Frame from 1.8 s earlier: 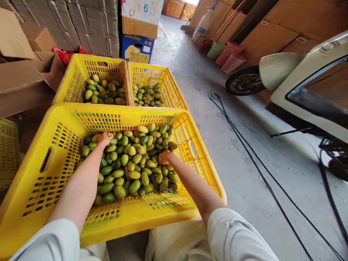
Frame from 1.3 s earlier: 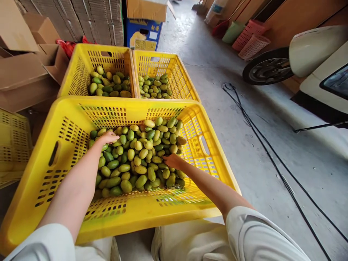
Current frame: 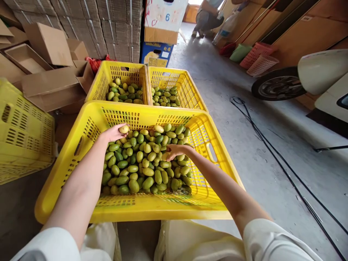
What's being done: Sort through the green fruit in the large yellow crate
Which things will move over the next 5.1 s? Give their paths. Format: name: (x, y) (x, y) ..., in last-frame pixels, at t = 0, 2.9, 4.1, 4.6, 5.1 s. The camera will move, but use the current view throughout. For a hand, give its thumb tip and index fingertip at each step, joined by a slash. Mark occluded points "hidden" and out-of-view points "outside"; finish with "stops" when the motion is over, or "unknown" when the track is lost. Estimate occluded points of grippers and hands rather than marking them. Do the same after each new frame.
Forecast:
left hand: (128, 125)/(129, 126) (124, 120)/(127, 122) (120, 118)/(122, 121) (122, 121)/(129, 121) (124, 126)/(122, 126)

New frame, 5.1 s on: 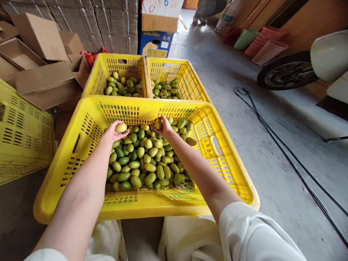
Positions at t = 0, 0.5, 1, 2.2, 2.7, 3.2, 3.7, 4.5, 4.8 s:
pale yellow oval fruit: (121, 128) (123, 127) (126, 125) (123, 125) (120, 124) (120, 124) (120, 126) (125, 118) (123, 123)
left hand: (124, 122)/(122, 122) (128, 119)/(124, 122) (129, 118)/(129, 119) (119, 121)/(127, 120) (117, 117)/(122, 120) (117, 121)/(121, 118) (123, 120)/(122, 119) (131, 117)/(132, 113) (126, 117)/(128, 116)
right hand: (156, 115)/(158, 119) (155, 116)/(156, 118) (153, 117)/(152, 118) (153, 117)/(156, 119) (150, 121)/(154, 121) (150, 121)/(156, 119) (153, 115)/(156, 117) (152, 120)/(153, 115) (148, 120)/(153, 119)

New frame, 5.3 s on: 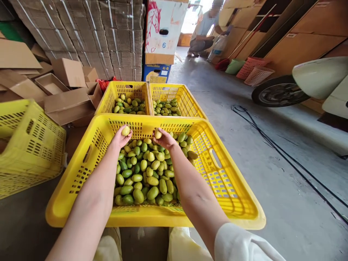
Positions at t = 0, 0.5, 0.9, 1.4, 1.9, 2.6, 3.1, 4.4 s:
pale yellow oval fruit: (126, 131) (129, 134) (129, 140) (130, 137) (133, 137) (132, 136) (130, 141) (134, 141)
yellow-green oblong fruit: (158, 133) (161, 135) (159, 142) (158, 142) (154, 138) (152, 140) (158, 139) (161, 138)
left hand: (126, 125)/(127, 125) (126, 130)/(130, 126) (129, 133)/(128, 133) (129, 132)/(131, 131) (130, 135)/(133, 129) (127, 132)/(133, 130) (133, 137)/(133, 133) (135, 136)/(136, 137)
right hand: (155, 129)/(157, 128) (161, 130)/(162, 130) (157, 132)/(159, 134) (155, 135)/(157, 136) (153, 133)/(152, 133) (153, 137)/(152, 134) (155, 136)/(155, 135) (151, 135)/(154, 135)

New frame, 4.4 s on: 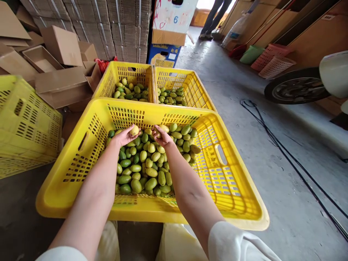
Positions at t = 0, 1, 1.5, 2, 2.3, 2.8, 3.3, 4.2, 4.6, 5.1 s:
pale yellow oval fruit: (134, 130) (131, 132) (134, 130) (136, 127) (135, 129) (133, 127) (129, 130) (130, 133) (130, 131) (124, 133)
yellow-green oblong fruit: (164, 129) (157, 129) (156, 128) (156, 128) (153, 128) (158, 130) (160, 133) (161, 133) (166, 132) (162, 130)
left hand: (135, 125)/(137, 126) (135, 126)/(133, 124) (138, 125)/(137, 126) (135, 122)/(137, 121) (140, 124)/(138, 123) (133, 121)/(135, 122) (133, 123)/(131, 123) (134, 128)/(133, 125) (127, 127)/(131, 123) (125, 127)/(124, 126)
right hand: (153, 125)/(156, 126) (155, 120)/(156, 121) (153, 122)/(155, 122) (157, 119)/(156, 122) (153, 124)/(153, 120) (160, 125)/(158, 122) (155, 126)/(160, 126) (157, 122)/(161, 128) (168, 125)/(167, 127) (163, 125)/(162, 122)

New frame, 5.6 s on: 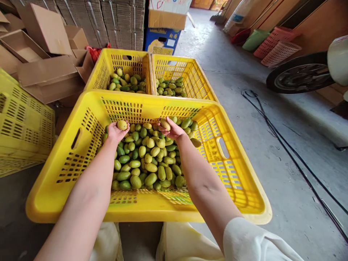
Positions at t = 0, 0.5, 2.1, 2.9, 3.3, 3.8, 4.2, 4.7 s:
pale yellow oval fruit: (122, 125) (121, 127) hidden (125, 127) (119, 128) (120, 128) (132, 104) hidden
yellow-green oblong fruit: (165, 125) (163, 124) (168, 123) (164, 121) (171, 91) hidden hidden hidden
left hand: (117, 122)/(122, 117) (124, 119)/(122, 119) unknown
right hand: (160, 115)/(159, 119) (160, 118)/(162, 116) (164, 119)/(166, 118) (163, 117)/(162, 118) (173, 83)/(170, 90) (190, 81)/(173, 86) (185, 82)/(178, 80) (195, 83)/(180, 82)

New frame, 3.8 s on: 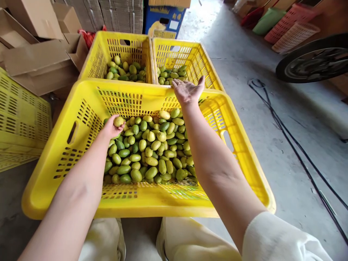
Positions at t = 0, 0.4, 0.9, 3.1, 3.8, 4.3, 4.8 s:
pale yellow oval fruit: (119, 122) (131, 95) hidden hidden hidden hidden hidden
small yellowish oval fruit: (147, 118) (147, 118) (147, 118) (147, 118) (148, 120) (142, 124) (136, 121)
olive-green oval fruit: hidden hidden hidden hidden hidden (179, 143) (166, 119)
left hand: (119, 115)/(122, 116) (133, 82)/(137, 85) (103, 58)/(120, 57) (149, 132)/(153, 126) (147, 133)/(149, 126) (147, 127)/(147, 122) (138, 118)/(140, 117)
right hand: (195, 67)/(176, 74) (190, 69)/(182, 66) (201, 69)/(184, 68) (180, 156)/(179, 159) (182, 160)/(181, 157) (175, 149)/(175, 147) (164, 111)/(163, 119)

